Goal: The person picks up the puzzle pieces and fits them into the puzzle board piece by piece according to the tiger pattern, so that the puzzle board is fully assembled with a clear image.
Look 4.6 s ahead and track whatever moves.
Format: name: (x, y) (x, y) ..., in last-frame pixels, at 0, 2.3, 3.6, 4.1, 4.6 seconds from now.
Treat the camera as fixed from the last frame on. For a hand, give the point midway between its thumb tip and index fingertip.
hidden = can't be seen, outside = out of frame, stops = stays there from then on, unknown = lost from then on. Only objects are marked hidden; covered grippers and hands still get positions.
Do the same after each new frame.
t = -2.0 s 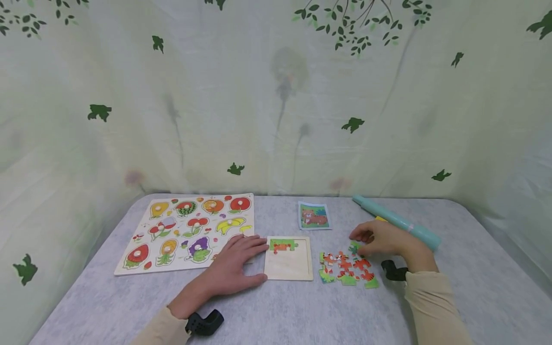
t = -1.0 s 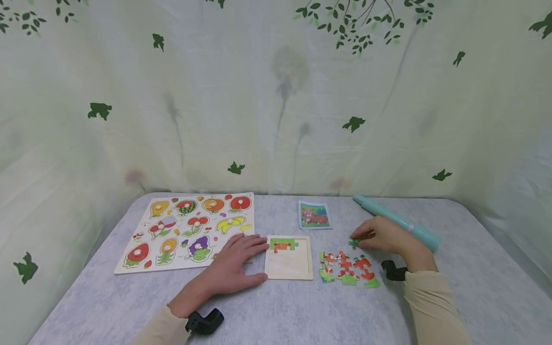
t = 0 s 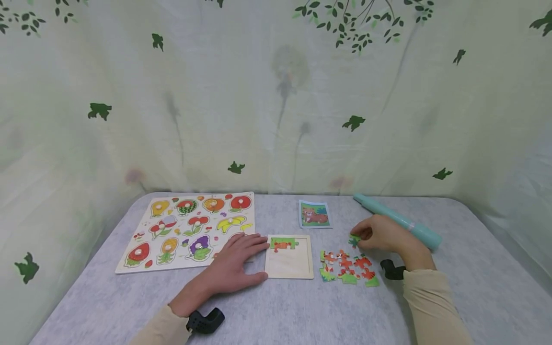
green leafy jigsaw piece: (354, 241) (347, 236) (310, 238) (303, 243) (301, 244)
right hand: (346, 242) (336, 239) (299, 241) (292, 248) (291, 250)

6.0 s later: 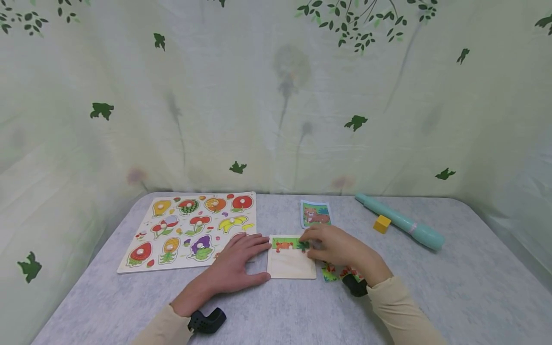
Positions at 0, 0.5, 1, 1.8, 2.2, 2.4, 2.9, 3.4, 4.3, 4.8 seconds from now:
orange jigsaw piece with green edge: (330, 258) (330, 258) (330, 258) (330, 258) (330, 258) (330, 256) (328, 254) (327, 251) (313, 247) (301, 246)
right hand: (296, 249) (302, 245) (309, 243) (318, 252) (318, 257) (318, 256) (317, 256) (317, 253) (304, 248) (292, 247)

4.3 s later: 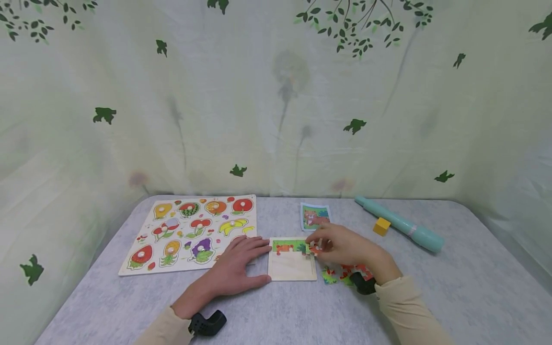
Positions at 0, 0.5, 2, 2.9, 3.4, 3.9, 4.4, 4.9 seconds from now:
orange jigsaw piece with green edge: (313, 249) (301, 248) (283, 255) stops
right hand: (304, 250) (292, 250) (274, 256) stops

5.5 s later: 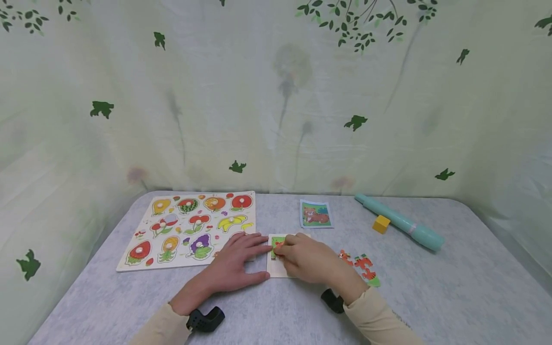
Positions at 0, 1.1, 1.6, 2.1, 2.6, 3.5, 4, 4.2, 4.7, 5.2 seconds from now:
right hand: (271, 257) (282, 253) (293, 251) (305, 253) (316, 251) (334, 254) stops

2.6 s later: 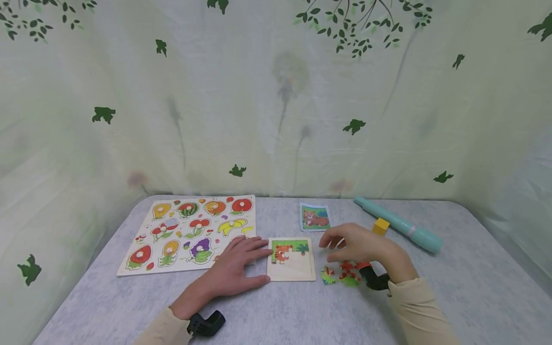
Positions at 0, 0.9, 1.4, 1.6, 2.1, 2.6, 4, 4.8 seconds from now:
right hand: (316, 254) (334, 257) stops

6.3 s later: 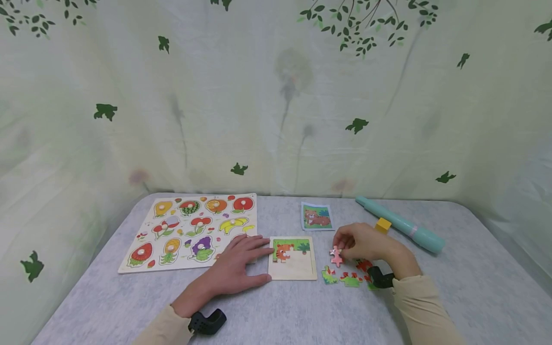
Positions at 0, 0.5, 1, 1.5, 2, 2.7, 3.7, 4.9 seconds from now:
orange and white jigsaw piece: (336, 256) (334, 252) (325, 251) (315, 250) (307, 249) (296, 254) (292, 256) (292, 257)
right hand: (332, 252) (329, 249) (320, 247) (310, 245) (302, 243) (292, 248) (285, 251) (284, 253)

